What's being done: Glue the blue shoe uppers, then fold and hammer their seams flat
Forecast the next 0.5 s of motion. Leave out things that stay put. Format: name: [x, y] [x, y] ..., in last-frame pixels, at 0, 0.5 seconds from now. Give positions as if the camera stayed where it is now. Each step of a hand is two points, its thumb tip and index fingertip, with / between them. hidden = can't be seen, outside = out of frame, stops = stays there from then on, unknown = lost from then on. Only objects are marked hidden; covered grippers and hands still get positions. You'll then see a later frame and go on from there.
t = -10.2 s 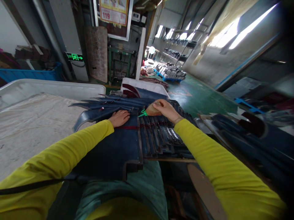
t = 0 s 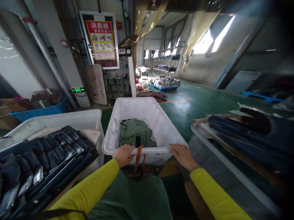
white plastic bin with orange strap: [142, 131] [134, 125]
left hand: [135, 155]/[135, 148] [122, 137]/[121, 136]
right hand: [171, 149]/[169, 146] [174, 165]/[174, 154]

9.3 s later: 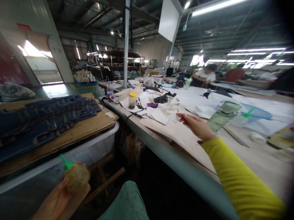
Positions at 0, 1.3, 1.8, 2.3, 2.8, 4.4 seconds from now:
glue squeeze bottle with green nozzle: hidden outside outside outside outside [67, 217]
crumpled white rag: [172, 112] hidden [90, 199] [86, 190] [101, 169] [158, 137]

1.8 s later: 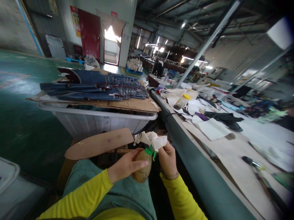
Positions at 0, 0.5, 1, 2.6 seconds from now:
glue squeeze bottle with green nozzle: [142, 165] [141, 160] [134, 151] [134, 141]
crumpled white rag: [153, 141] [154, 134] [160, 131] [218, 138]
left hand: [148, 163]/[148, 153] [147, 160]/[147, 149] [140, 157]/[137, 142] [143, 146]/[141, 136]
right hand: [155, 142]/[150, 142] [160, 136]/[156, 133] [160, 133]/[157, 129] [210, 137]/[206, 140]

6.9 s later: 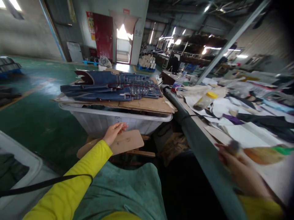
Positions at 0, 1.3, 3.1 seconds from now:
small metal-headed hammer: [232, 150] [132, 127] [130, 127]
left hand: [124, 124]/[126, 124] [119, 121]/[127, 123] [114, 119]/[114, 126]
right hand: [200, 143]/[197, 143] [126, 125]/[126, 127] [124, 127]/[124, 130]

